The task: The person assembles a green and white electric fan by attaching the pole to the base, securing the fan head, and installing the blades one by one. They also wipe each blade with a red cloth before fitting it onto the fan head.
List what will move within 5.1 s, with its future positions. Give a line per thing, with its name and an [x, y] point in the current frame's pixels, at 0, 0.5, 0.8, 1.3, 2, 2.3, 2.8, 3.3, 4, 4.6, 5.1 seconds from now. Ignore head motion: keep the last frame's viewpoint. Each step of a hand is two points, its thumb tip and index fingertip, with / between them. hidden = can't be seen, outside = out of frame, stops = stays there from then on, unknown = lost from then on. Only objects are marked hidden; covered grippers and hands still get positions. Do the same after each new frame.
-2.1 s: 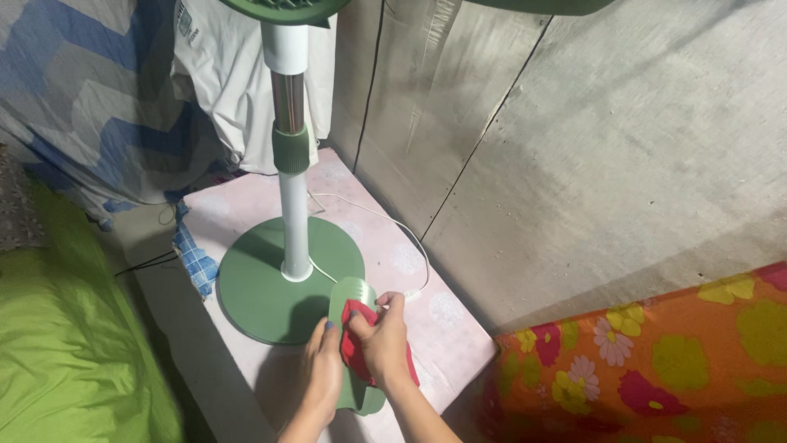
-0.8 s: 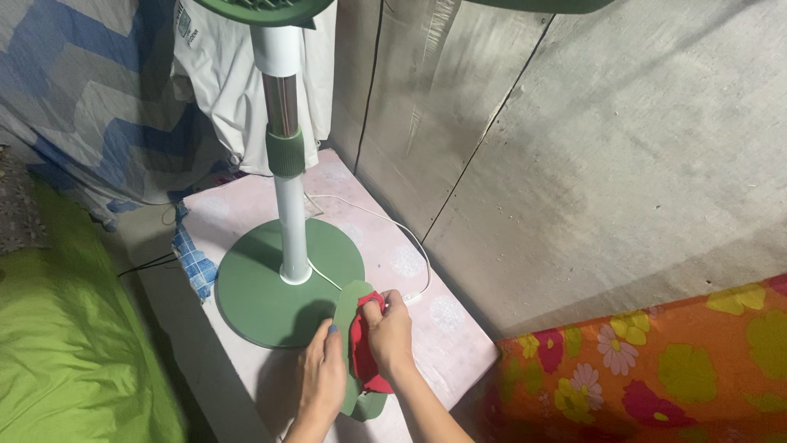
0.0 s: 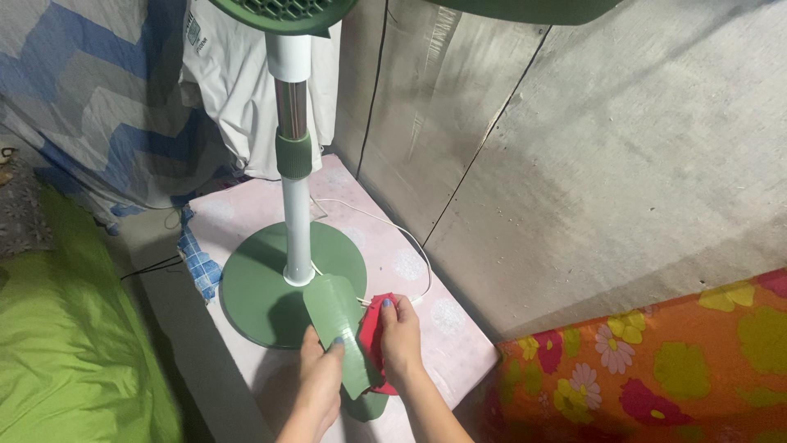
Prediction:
red cloth: [373, 338] [378, 336] [372, 331] [368, 355] [404, 361] [406, 361] [405, 360] [376, 383] [365, 378] [362, 383] [361, 375]
green fan blade: [341, 332] [330, 323] [326, 321] [327, 314] [335, 318] [338, 313] [337, 314] [342, 321] [333, 328] [324, 332] [304, 342]
left hand: [341, 340]/[338, 319] [339, 345]/[317, 308] [337, 341]/[313, 307] [314, 320]/[324, 306] [325, 323]/[345, 314] [327, 325]/[347, 316] [327, 327]/[347, 318] [330, 327]/[346, 320] [315, 320]/[334, 314] [309, 318]/[313, 300] [293, 311]/[328, 310]
right hand: [386, 301]/[376, 301] [387, 290]/[387, 291] [373, 292]/[374, 289] [333, 322]/[348, 320] [347, 316]/[362, 316] [338, 326]/[354, 326] [342, 327]/[354, 325] [341, 331]/[354, 324] [360, 325]/[373, 325] [353, 333]/[367, 331] [361, 308]/[362, 305]

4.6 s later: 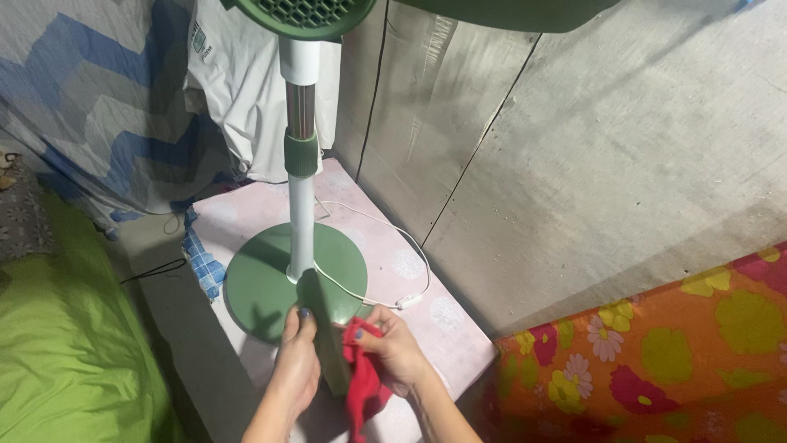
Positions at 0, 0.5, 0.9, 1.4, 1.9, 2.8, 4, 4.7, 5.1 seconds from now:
red cloth: [364, 379] [363, 371] [360, 393] [363, 380] [380, 354] [366, 359] [364, 355] stops
green fan blade: [325, 332] [306, 341] [311, 334] [323, 326] [332, 314] [335, 298] stops
left hand: [310, 319]/[313, 301] [295, 310]/[330, 309] [296, 314]/[330, 313] [303, 335]/[325, 329] [310, 310]/[334, 313] [342, 301]/[344, 289] [341, 300]/[340, 290] stops
right hand: [354, 331]/[367, 329] [362, 305]/[362, 303] [318, 356]/[322, 346] [317, 347]/[327, 341] [357, 300]/[358, 291] [357, 296]/[357, 291] [362, 298]/[368, 291] stops

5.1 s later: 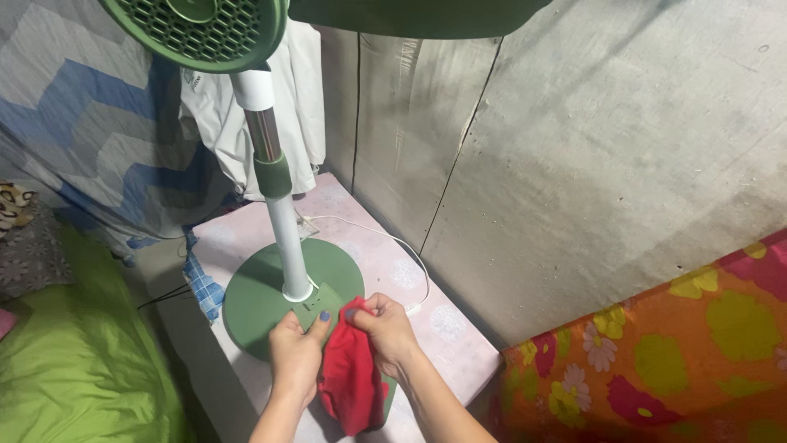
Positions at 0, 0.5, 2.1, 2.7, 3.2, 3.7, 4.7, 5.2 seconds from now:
green fan blade: [327, 310] [313, 319] [358, 273] [409, 218] [524, 97] hidden outside outside
left hand: [327, 313]/[326, 305] [297, 309]/[297, 302] [352, 293]/[354, 272] unknown
right hand: [350, 315]/[361, 312] [355, 328]/[355, 314] [391, 241]/[357, 263] unknown

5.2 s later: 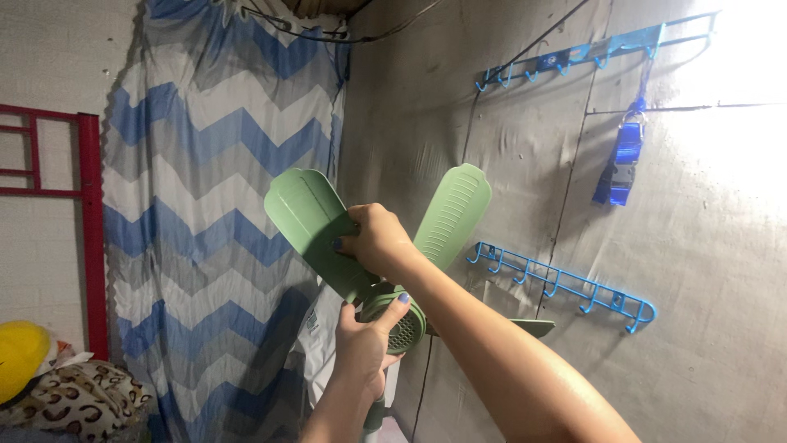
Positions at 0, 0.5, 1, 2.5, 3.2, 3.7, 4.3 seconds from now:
green fan blade: [315, 231] [311, 232] [303, 240] [305, 248] [321, 256] hidden hidden
left hand: [402, 300]/[377, 293] [403, 301]/[387, 295] [404, 301]/[389, 296] [404, 304]/[389, 300] [401, 323]/[384, 304] [391, 383]/[351, 357] outside
right hand: [339, 244]/[340, 224] [337, 249]/[337, 224] [329, 254]/[328, 227] [336, 264]/[335, 237] [391, 305]/[382, 282] [439, 409]/[431, 392] outside

